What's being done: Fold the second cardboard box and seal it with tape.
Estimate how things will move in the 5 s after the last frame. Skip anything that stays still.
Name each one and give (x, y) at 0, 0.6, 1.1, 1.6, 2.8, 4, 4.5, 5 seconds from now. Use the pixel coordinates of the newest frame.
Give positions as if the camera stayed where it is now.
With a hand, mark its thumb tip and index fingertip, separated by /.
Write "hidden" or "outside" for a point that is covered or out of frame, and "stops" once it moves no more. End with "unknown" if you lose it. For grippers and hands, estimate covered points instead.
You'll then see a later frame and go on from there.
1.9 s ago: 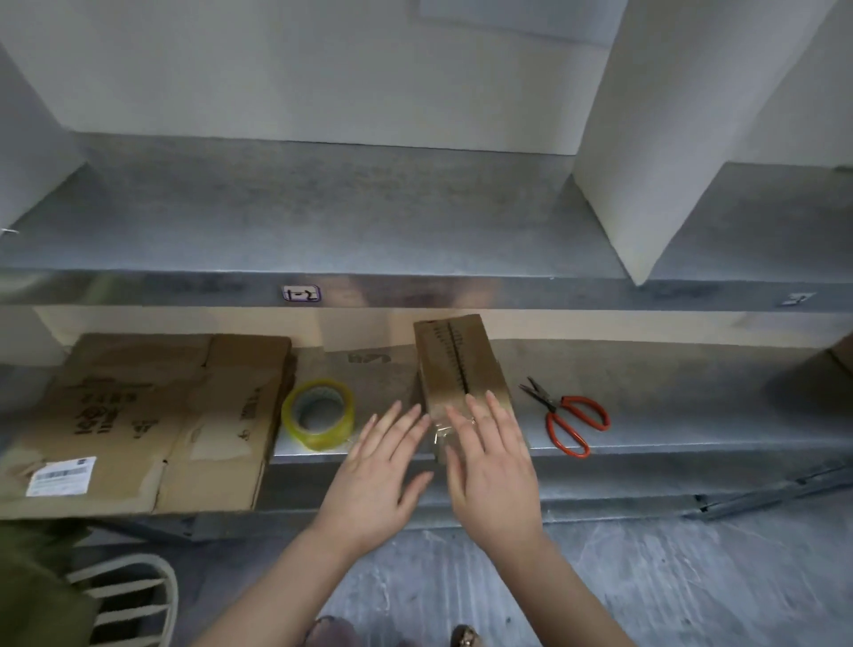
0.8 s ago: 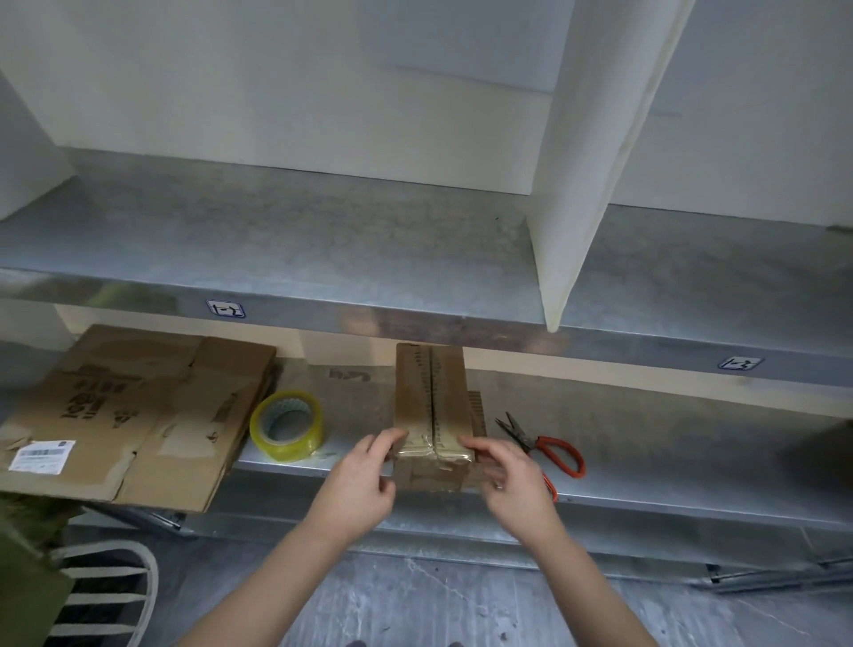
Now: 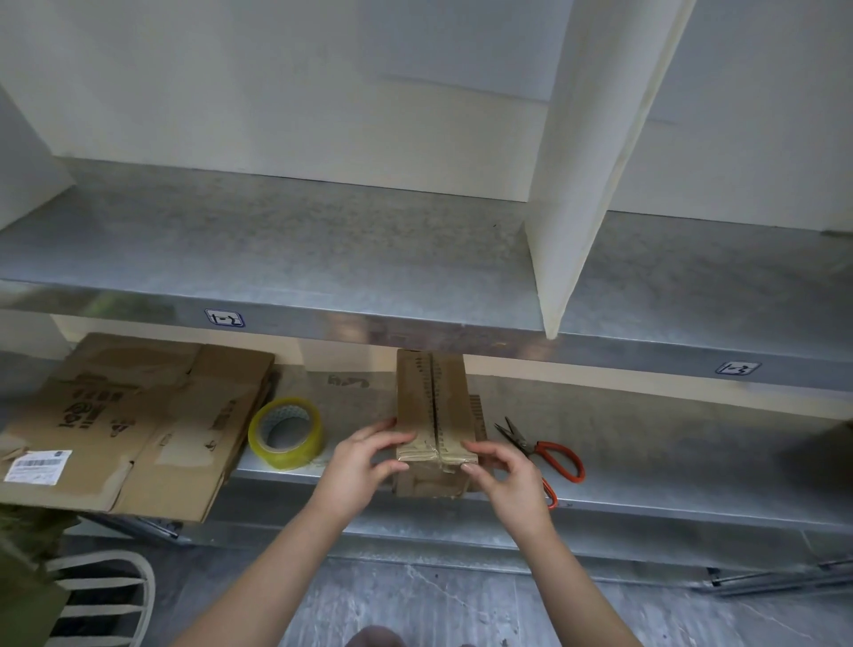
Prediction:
yellow roll of packing tape: (285, 432) (285, 432) (285, 432) (285, 432) (285, 432) (260, 438) (325, 472) (372, 484)
left hand: (407, 464)/(415, 432) (418, 477)/(412, 417) (406, 424)/(407, 375) (403, 453)/(397, 412) (287, 470)/(292, 423) (262, 444)/(275, 416) (341, 501)/(344, 449) (397, 519)/(386, 462)
right hand: (462, 468)/(462, 446) (458, 454)/(469, 430) (465, 466)/(518, 436) (479, 423)/(508, 393) (315, 475)/(315, 436) (315, 438)/(326, 430) (388, 479)/(397, 482) (470, 475)/(478, 487)

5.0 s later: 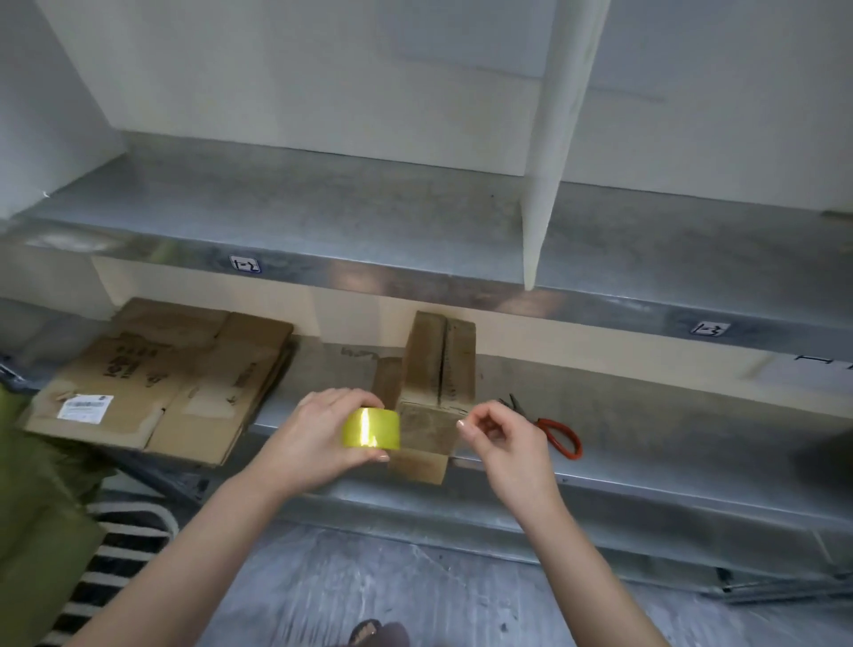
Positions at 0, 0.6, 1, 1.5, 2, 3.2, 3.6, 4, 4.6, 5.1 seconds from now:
yellow roll of packing tape: (369, 428) (364, 391) (362, 410) (365, 402) (366, 405) (354, 412) (354, 410) (339, 417) (327, 414) (332, 413)
red-handled scissors: (550, 432) (550, 432) (550, 432) (550, 432) (550, 432) (537, 434) (536, 440) (497, 458) (351, 489) (361, 480)
left hand: (390, 461)/(383, 412) (385, 415)/(381, 368) (392, 421)/(382, 376) (385, 418)/(399, 374) (379, 424)/(388, 374) (372, 428)/(363, 391) (370, 426)/(361, 390) (357, 430)/(355, 395) (342, 429)/(346, 391) (347, 427)/(350, 391)
right hand: (459, 426)/(465, 435) (496, 409)/(499, 417) (487, 411)/(490, 415) (461, 411)/(474, 410) (440, 402)/(457, 373) (531, 448)/(538, 429) (551, 449)/(556, 444) (498, 472)/(518, 448) (312, 490)/(352, 492) (350, 476)/(350, 480)

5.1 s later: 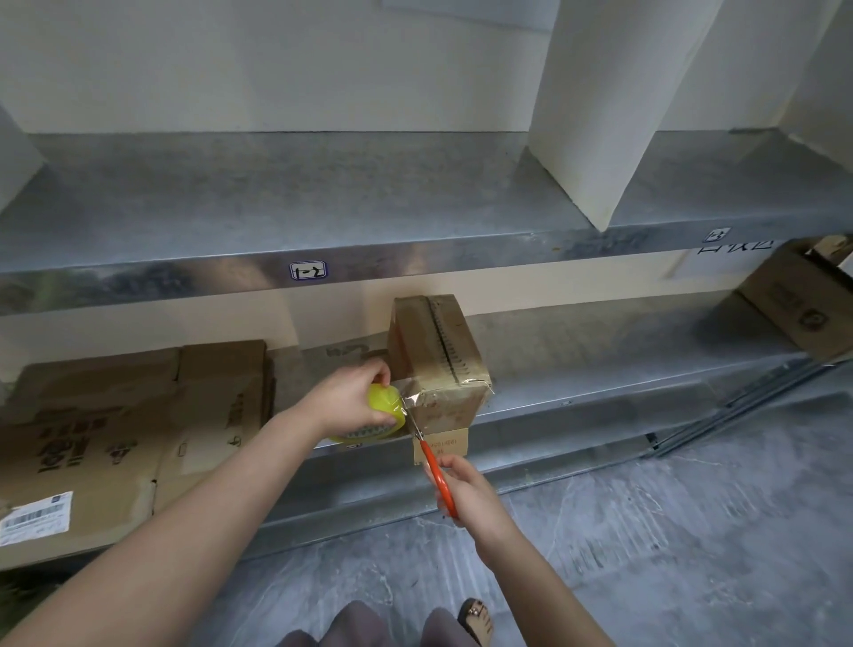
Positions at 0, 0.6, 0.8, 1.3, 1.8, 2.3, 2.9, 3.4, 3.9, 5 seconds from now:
yellow roll of packing tape: (376, 412) (374, 407) (378, 405) (384, 404) (382, 416) (375, 408) (337, 391) (356, 392) (321, 414) (303, 398)
red-handled scissors: (432, 464) (443, 457) (460, 468) (549, 402) (519, 382) (532, 387) stops
left hand: (397, 420)/(386, 385) (394, 415)/(384, 381) (396, 411)/(388, 379) (406, 412)/(391, 382) (408, 419)/(388, 390) (393, 419)/(380, 388) (350, 408)/(344, 377) (373, 408)/(363, 379) (338, 432)/(330, 394) (315, 422)/(311, 378)
right hand: (427, 463)/(424, 468) (422, 468)/(449, 444) (446, 480)/(470, 445) (551, 411)/(566, 387) (526, 389)/(523, 371) (437, 399)/(438, 384) (438, 400)/(435, 380) (384, 390)/(391, 359) (332, 409)/(340, 411) (328, 398)/(332, 398)

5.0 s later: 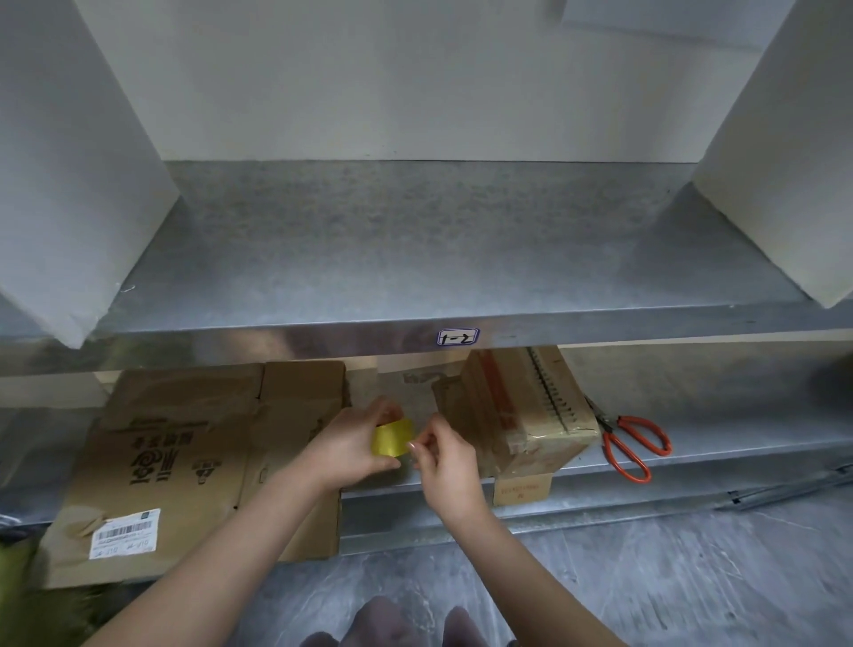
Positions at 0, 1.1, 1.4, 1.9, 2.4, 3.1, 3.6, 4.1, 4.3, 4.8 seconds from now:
small narrow cardboard box: (525, 412) (525, 412) (525, 412) (525, 412) (543, 409) (542, 410) (539, 406) (548, 403) (574, 410) (583, 404)
left hand: (403, 467)/(399, 416) (401, 476)/(408, 430) (407, 471)/(408, 424) (552, 468)/(523, 413) (539, 437)/(510, 418) (521, 436)/(520, 406) (527, 422)/(512, 385) (560, 426)/(514, 381) (604, 434)/(543, 381) (586, 434)/(552, 396)
right hand: (417, 441)/(423, 443) (427, 459)/(449, 446) (435, 470)/(443, 450) (587, 460)/(584, 422) (584, 438)/(582, 410) (584, 433)/(588, 407) (567, 419)/(579, 403) (576, 428)/(587, 382) (598, 433)/(605, 379) (638, 405)/(617, 384)

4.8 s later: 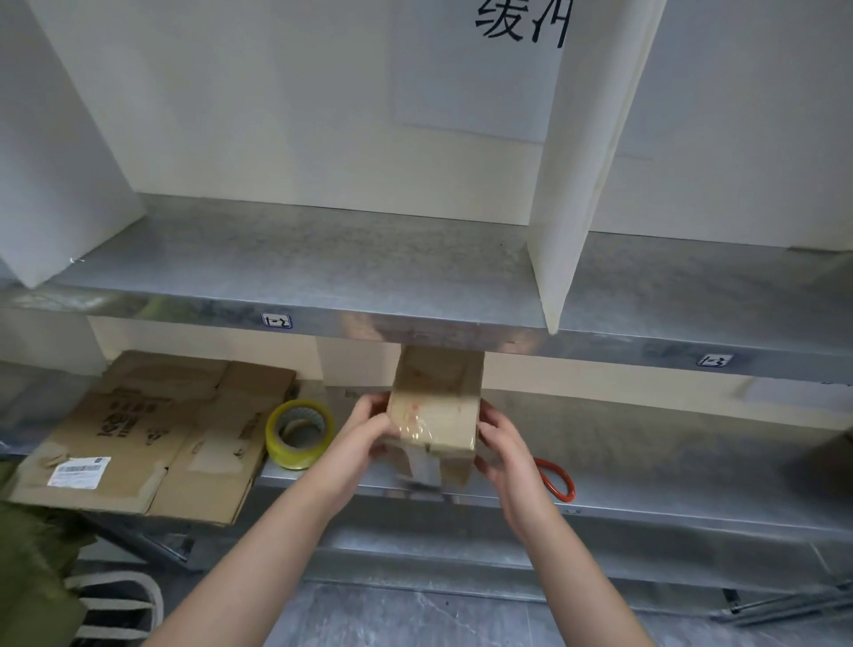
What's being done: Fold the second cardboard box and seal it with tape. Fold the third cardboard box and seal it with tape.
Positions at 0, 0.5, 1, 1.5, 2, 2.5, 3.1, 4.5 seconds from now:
small narrow cardboard box: (435, 414) (439, 433) (485, 435) (793, 492) outside outside outside hidden
left hand: (406, 428)/(407, 402) (431, 481)/(408, 441) (422, 471)/(417, 415) (679, 529)/(677, 471) outside outside outside (186, 524)/(188, 468)
right hand: (476, 419)/(470, 402) (439, 486)/(484, 431) (491, 486)/(529, 438) (824, 577)/outside outside outside outside (239, 516)/(251, 466)

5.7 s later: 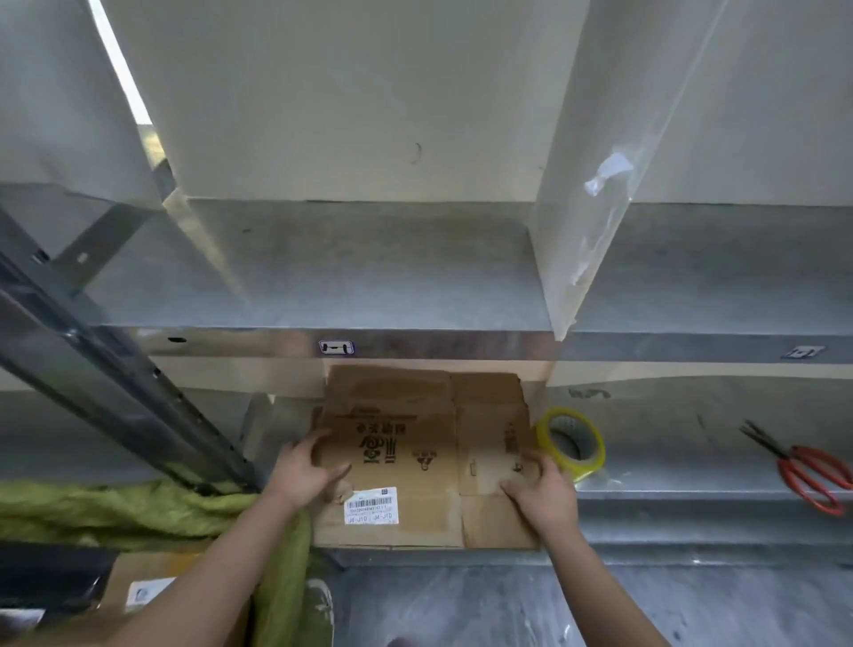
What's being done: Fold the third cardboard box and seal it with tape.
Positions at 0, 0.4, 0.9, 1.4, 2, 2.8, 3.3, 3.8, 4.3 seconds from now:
larger cardboard box with printed logo: (424, 458) (438, 444) (600, 470) (832, 452) outside outside outside outside outside
left hand: (349, 464)/(331, 430) (356, 455)/(344, 413) (514, 479)/(471, 405) (745, 470)/(650, 403) (809, 475)/(745, 418) outside/(777, 385) outside/(816, 404) outside/(822, 402) outside/(818, 409)
right hand: (499, 482)/(525, 455) (520, 465)/(543, 419) (674, 509)/(719, 463) outside outside outside outside outside outside

